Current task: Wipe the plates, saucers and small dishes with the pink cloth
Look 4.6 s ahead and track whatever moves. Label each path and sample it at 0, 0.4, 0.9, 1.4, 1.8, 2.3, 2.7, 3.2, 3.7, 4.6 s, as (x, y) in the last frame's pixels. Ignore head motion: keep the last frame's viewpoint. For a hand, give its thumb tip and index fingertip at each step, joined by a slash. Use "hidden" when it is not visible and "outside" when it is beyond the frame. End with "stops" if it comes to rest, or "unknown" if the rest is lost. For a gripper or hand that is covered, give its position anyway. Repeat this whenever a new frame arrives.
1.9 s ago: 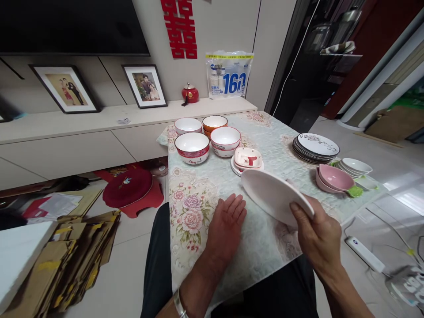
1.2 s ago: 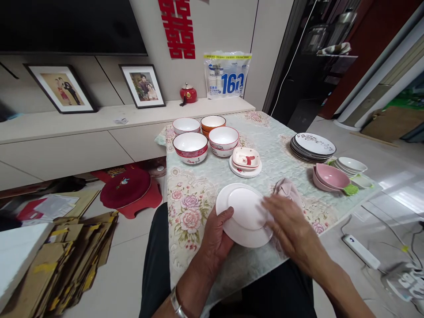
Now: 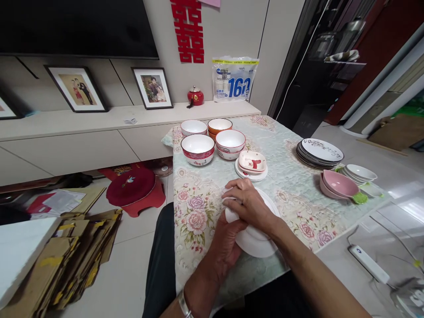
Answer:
plain white plate: (255, 224) (253, 222) (254, 220) (253, 221) (252, 221) (249, 217) stops
pink cloth: (231, 210) (231, 205) (230, 224) (251, 190) (257, 211) (251, 194) (262, 202) (265, 200) (254, 207) (240, 203)
left hand: (253, 221)/(244, 202) (246, 216)/(241, 199) (220, 201)/(238, 207) (229, 200)/(243, 197) (228, 202)/(248, 201) (227, 201)/(239, 196) (228, 202)/(241, 197) (229, 203)/(242, 198) (236, 204)/(243, 198) (236, 204)/(243, 198)
right hand: (225, 200)/(222, 200) (233, 195)/(228, 196) (239, 250)/(235, 251) (252, 195)/(246, 189) (259, 232)/(253, 218) (252, 203)/(246, 192) (267, 207)/(261, 196) (269, 207)/(263, 196) (259, 220)/(250, 207) (246, 221)/(234, 204)

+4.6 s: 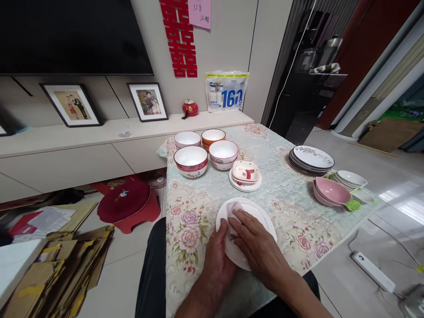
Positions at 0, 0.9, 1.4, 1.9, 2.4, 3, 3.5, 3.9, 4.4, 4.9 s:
pink cloth: (234, 217) (233, 216) (260, 214) (232, 218) (263, 230) (249, 212) (231, 228) (255, 227) (219, 213) (233, 243)
left hand: (230, 218)/(237, 211) (228, 221)/(234, 210) (227, 216)/(236, 209) (223, 218)/(235, 210) (222, 217)/(234, 211) (224, 217)/(236, 210) (225, 218)/(236, 210) (224, 217)/(236, 211) (218, 217)/(230, 210) (219, 216)/(234, 215)
right hand: (240, 236)/(227, 219) (235, 240)/(226, 219) (262, 227)/(260, 208) (233, 237)/(225, 218) (266, 236)/(262, 216) (247, 228)/(244, 212) (234, 232)/(227, 214) (253, 220)/(253, 207) (220, 222)/(215, 216) (243, 272)/(229, 266)

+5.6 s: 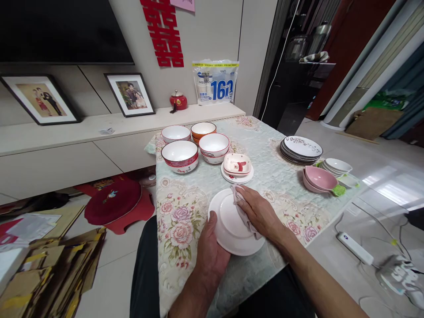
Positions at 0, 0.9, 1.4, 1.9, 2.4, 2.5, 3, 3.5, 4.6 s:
pink cloth: (242, 209) (247, 224) (226, 222) (236, 208) (242, 209) (236, 208) (213, 222) (247, 247) (239, 205)
left hand: (217, 210)/(224, 203) (218, 210)/(228, 203) (216, 212)/(229, 204) (215, 210)/(226, 203) (211, 209)/(225, 200) (211, 210)/(223, 200) (208, 212)/(220, 213) (218, 211)/(230, 206) (218, 211)/(227, 204)
right hand: (240, 200)/(234, 188) (247, 243)/(243, 220) (230, 243)/(221, 220) (235, 223)/(231, 204) (243, 219)/(238, 202) (233, 212)/(230, 197) (212, 255)/(205, 237) (262, 274)/(247, 260) (238, 208)/(232, 194)

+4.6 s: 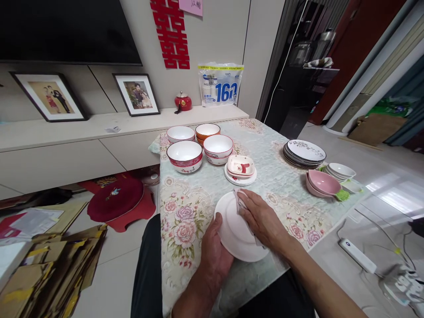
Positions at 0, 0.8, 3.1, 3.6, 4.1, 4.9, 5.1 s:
plain white plate: (243, 225) (232, 216) (303, 148) stops
pink cloth: (242, 207) (271, 225) (267, 227) stops
stack of square dishes with red pattern: (240, 166) (240, 166) (240, 166) (240, 166) (240, 166) (204, 180) (205, 179)
left hand: (222, 212)/(231, 205) (204, 210)/(210, 199) unknown
right hand: (242, 209)/(236, 194) (268, 220)/(269, 198) (301, 152)/(306, 148) (277, 152)/(280, 149) (246, 162)/(250, 168) (212, 176)/(215, 177) (217, 170)/(221, 174)

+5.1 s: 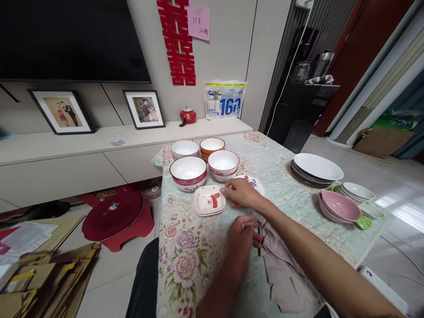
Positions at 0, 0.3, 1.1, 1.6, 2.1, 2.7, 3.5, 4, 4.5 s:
pink cloth: (288, 274) (288, 274) (288, 274) (288, 274) (305, 263) (266, 231) (260, 247) (260, 242) (271, 260)
white saucer with red flowers: (250, 185) (246, 189) (250, 190) (257, 221) (261, 231) (269, 240) (264, 239) stops
left hand: (255, 228)/(254, 220) (256, 228)/(253, 219) (253, 227)/(252, 219) (247, 216)/(242, 206) (248, 220)/(244, 210) (253, 216)/(260, 215) (244, 215)/(259, 218) (245, 216)/(259, 215) (244, 215)/(261, 220)
right hand: (223, 189)/(226, 194) (251, 183)/(256, 181) (260, 188)/(262, 188) (265, 211)/(264, 213) (309, 249)/(296, 238) (264, 231)/(259, 220) (253, 235)/(243, 223) (257, 224)/(250, 214) (261, 238)/(251, 226)

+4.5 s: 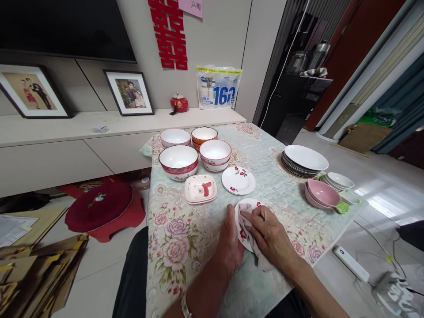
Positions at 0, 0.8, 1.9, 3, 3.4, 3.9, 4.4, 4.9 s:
pink cloth: (258, 242) (247, 246) (260, 254) (257, 246) (264, 246) (252, 260) (271, 242) (270, 227)
white saucer with red flowers: (252, 225) (253, 225) (255, 225) (254, 224) (254, 224) (255, 224) (256, 225) (260, 233)
left hand: (234, 203)/(250, 207) (234, 204)/(247, 209) (239, 205)/(251, 208) (239, 205)/(251, 206) (238, 205)/(250, 207) (238, 205)/(247, 209) (238, 205)/(248, 206) (243, 205)/(252, 211)
right hand: (250, 223)/(240, 213) (243, 228)/(233, 218) (256, 239)/(246, 226) (251, 227)/(243, 214) (263, 224)/(263, 216) (246, 237)/(238, 231) (272, 220)/(269, 209) (264, 204)/(258, 204)

